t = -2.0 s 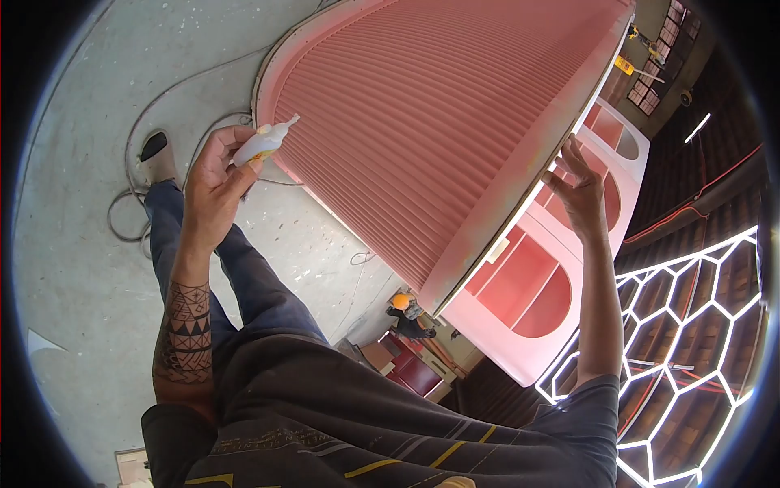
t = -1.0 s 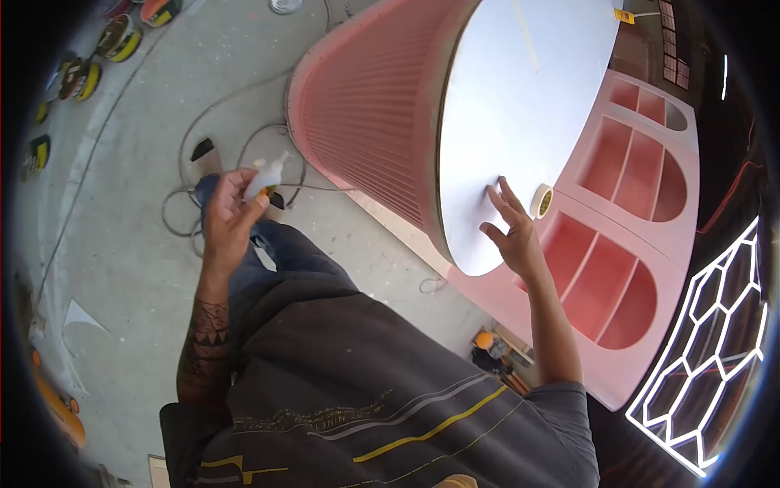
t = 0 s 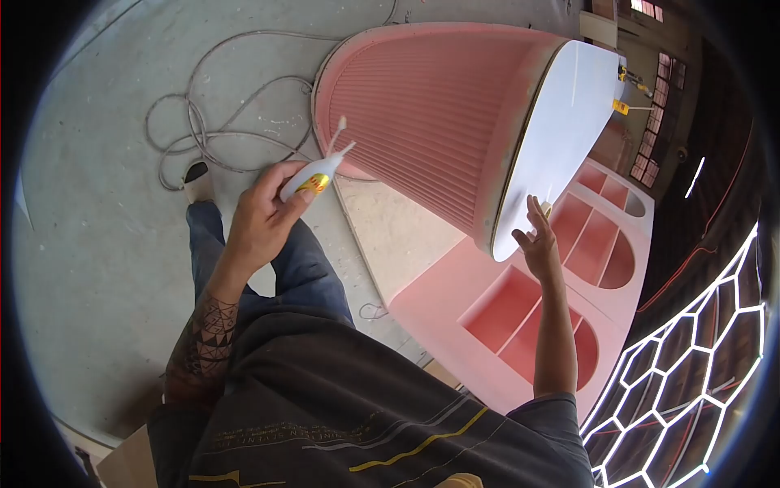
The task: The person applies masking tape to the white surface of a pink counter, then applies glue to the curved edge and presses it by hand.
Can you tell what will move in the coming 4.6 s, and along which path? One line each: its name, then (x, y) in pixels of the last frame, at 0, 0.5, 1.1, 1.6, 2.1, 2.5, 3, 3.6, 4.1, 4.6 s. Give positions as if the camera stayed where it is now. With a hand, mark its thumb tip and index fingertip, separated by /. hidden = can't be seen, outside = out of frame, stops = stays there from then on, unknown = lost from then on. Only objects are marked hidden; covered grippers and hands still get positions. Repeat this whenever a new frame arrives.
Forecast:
small white glue bottle with yellow label: (311, 178) (473, 170) (499, 156) (513, 156) (478, 202) (477, 240) (474, 252) (465, 258) (553, 184) (536, 170)
left hand: (307, 191)/(305, 173) (472, 177)/(469, 159) (495, 164)/(486, 146) (506, 162)/(497, 148) (476, 210)/(471, 193) (476, 249)/(464, 239) (473, 261)/(462, 253) (462, 267)/(455, 254) (549, 192)/(554, 170) (524, 173)/(542, 159)
right hand: (514, 233)/(530, 196) (514, 234)/(530, 196) (505, 240)/(519, 206) (501, 238)/(515, 204) (502, 233)/(513, 200) (500, 233)/(512, 199) (499, 232)/(512, 199) (494, 236)/(511, 200) (488, 232)/(501, 193) (488, 231)/(500, 193)

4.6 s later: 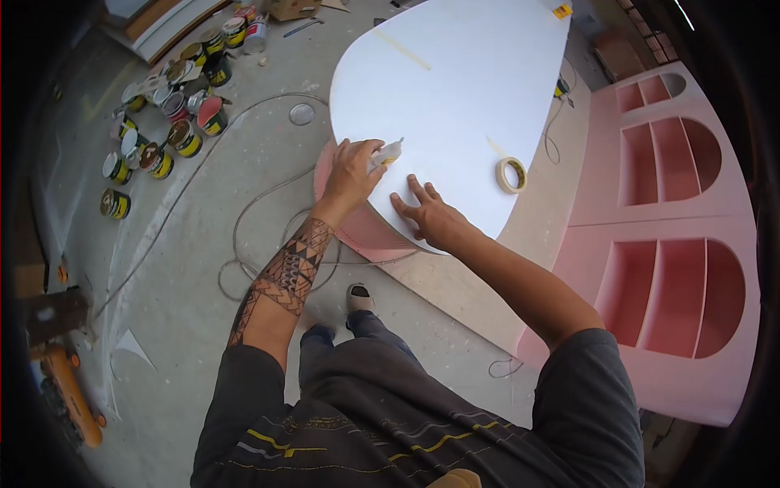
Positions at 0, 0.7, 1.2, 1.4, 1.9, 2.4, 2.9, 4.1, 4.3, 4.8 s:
small white glue bottle with yellow label: (386, 155) (384, 155) (384, 155) (384, 155) (384, 155) (384, 155) (384, 155) (384, 155) (384, 155) (428, 127)
roll of masking tape: (511, 176) (515, 176) (491, 182) (375, 203) (298, 185) (316, 186) (321, 185) (371, 212) stops
left hand: (383, 166)/(380, 143) (499, 188)/(510, 181) (479, 204)/(478, 192) (371, 236)/(372, 220) (341, 192)/(296, 186) (369, 195)/(310, 182) (369, 196)/(313, 185) (349, 217)/(337, 180) (365, 166)/(366, 134) (424, 138)/(422, 122)
right hand: (422, 233)/(391, 197) (388, 226)/(383, 195) (401, 217)/(391, 195) (416, 231)/(391, 197) (419, 235)/(388, 198) (405, 225)/(389, 198) (378, 185)/(387, 192) (364, 231)/(381, 181) (361, 237)/(375, 184) (360, 240)/(377, 186)

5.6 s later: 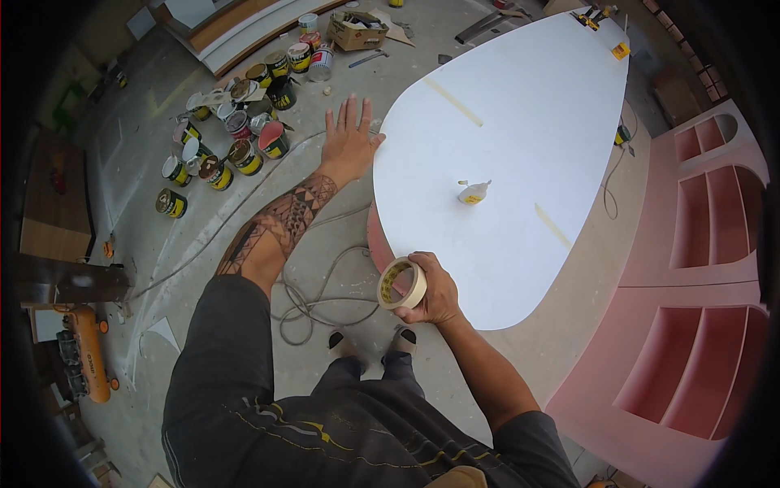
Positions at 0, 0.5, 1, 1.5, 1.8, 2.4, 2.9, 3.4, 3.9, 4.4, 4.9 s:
roll of masking tape: (401, 285) (401, 282) (376, 250) (395, 276) (398, 275) (398, 278) (399, 283) (397, 289) (399, 247) (410, 245) (412, 246)
left hand: (388, 143)/(373, 106) (360, 174)/(352, 153) (366, 257)/(364, 238) (389, 297)/(388, 271) (386, 304)/(383, 273) (389, 308)/(384, 276) (388, 311)/(384, 283) (387, 313)/(391, 288) (374, 247)/(379, 217) (388, 257)/(399, 220) (388, 257)/(408, 218)
right hand: (390, 310)/(414, 256) (387, 310)/(413, 254) (388, 302)/(415, 249) (407, 270)/(410, 247) (413, 268)/(418, 244) (414, 267)/(410, 251) (415, 270)/(407, 252) (404, 273)/(407, 256) (395, 281)/(407, 263) (395, 273)/(403, 266) (394, 274)/(403, 268)

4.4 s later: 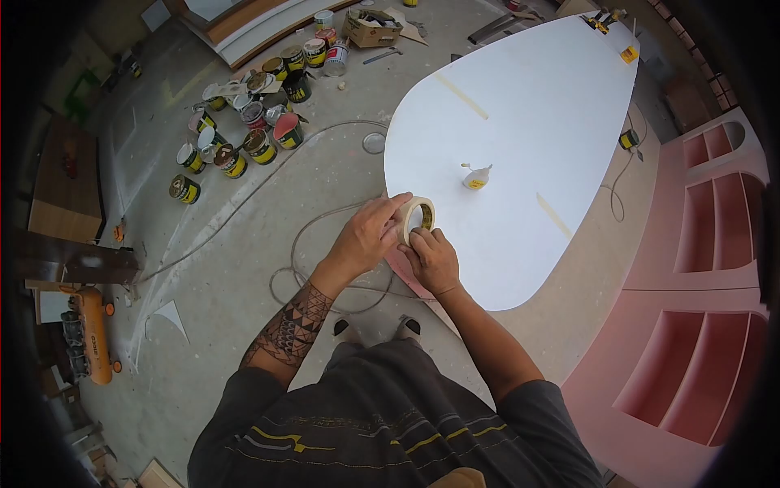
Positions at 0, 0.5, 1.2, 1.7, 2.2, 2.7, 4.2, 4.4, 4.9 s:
roll of masking tape: (417, 220) (419, 221) (417, 221) (424, 217) (428, 218) (383, 223) hidden hidden hidden
left hand: (396, 229)/(407, 194) (396, 230)/(415, 193) (399, 225)/(394, 219) (407, 252)/(403, 242) (410, 253)/(411, 227) (393, 236)/(383, 228) (393, 241)/(399, 217) (392, 247)/(412, 227) (393, 246)/(407, 226)
right hand: (402, 248)/(410, 241) (401, 249)/(410, 243) (400, 249)/(409, 243) (414, 241)/(428, 218) (427, 234)/(434, 220) (422, 237)/(437, 221) (434, 222)/(440, 225) (434, 221)/(440, 223) (414, 237)/(430, 227)

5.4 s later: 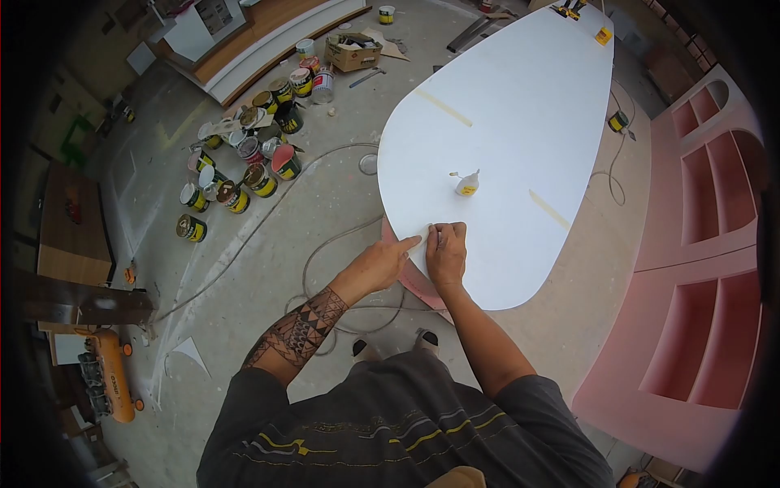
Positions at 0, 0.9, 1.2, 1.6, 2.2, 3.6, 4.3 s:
strip of masking tape: (416, 242) (417, 245) (406, 255) (402, 260) (401, 263) (394, 264) (395, 264)
left hand: (406, 255)/(420, 238) (403, 266)/(416, 237) (399, 264)/(385, 229) (404, 263)/(384, 239) (407, 260)/(394, 243) (368, 314)/(359, 297) (384, 212)/(369, 194)
right hand: (433, 229)/(437, 231) (431, 230)/(435, 224) (423, 232)/(432, 227) (412, 246)/(433, 225) (408, 256)/(431, 224) stops

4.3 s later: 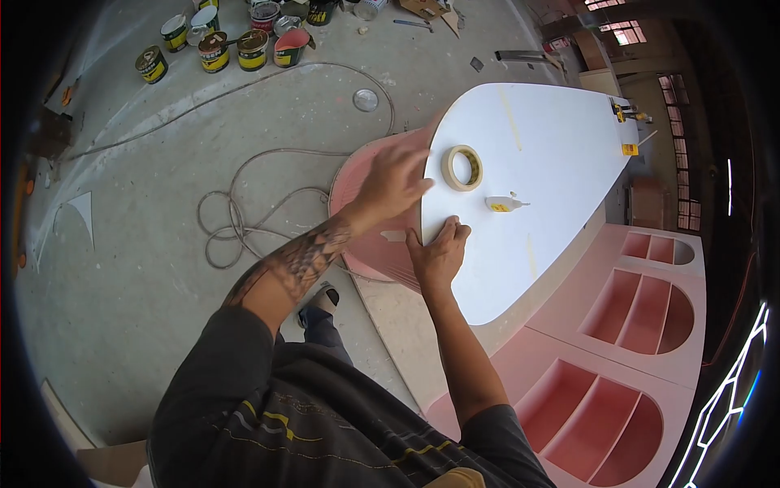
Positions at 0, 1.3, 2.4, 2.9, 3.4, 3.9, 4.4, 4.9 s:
left hand: (429, 183)/(427, 155) (412, 229)/(416, 234) (403, 219)/(417, 230) (402, 210)/(419, 234) (412, 234)/(412, 240) (410, 230)/(423, 239) stops
right hand: (412, 234)/(453, 218) (430, 232)/(454, 219) (428, 232)/(452, 217) (429, 233)/(452, 219) (435, 231)/(456, 220) (447, 233)/(459, 220) stops

